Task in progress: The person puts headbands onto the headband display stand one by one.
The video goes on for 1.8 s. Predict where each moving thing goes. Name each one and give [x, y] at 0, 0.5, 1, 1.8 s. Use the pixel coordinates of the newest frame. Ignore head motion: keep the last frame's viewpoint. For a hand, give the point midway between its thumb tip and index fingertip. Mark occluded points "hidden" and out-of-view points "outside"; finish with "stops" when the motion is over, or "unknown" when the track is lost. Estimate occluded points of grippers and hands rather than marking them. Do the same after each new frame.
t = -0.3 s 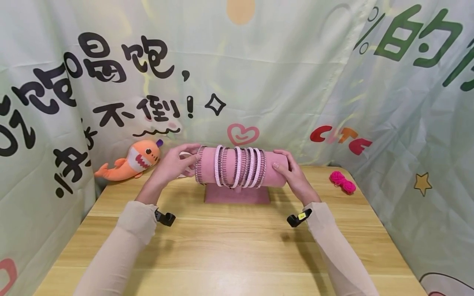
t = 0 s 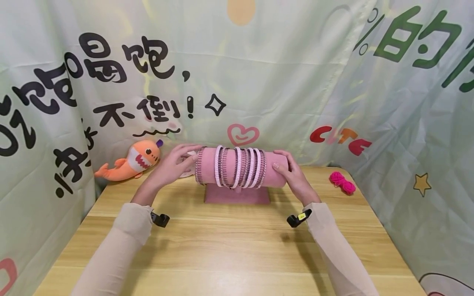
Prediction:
black wavy wire headband: [199, 165] [204, 166] [211, 167] [212, 167]
left hand: [203, 152] [208, 154] [214, 154] [215, 154]

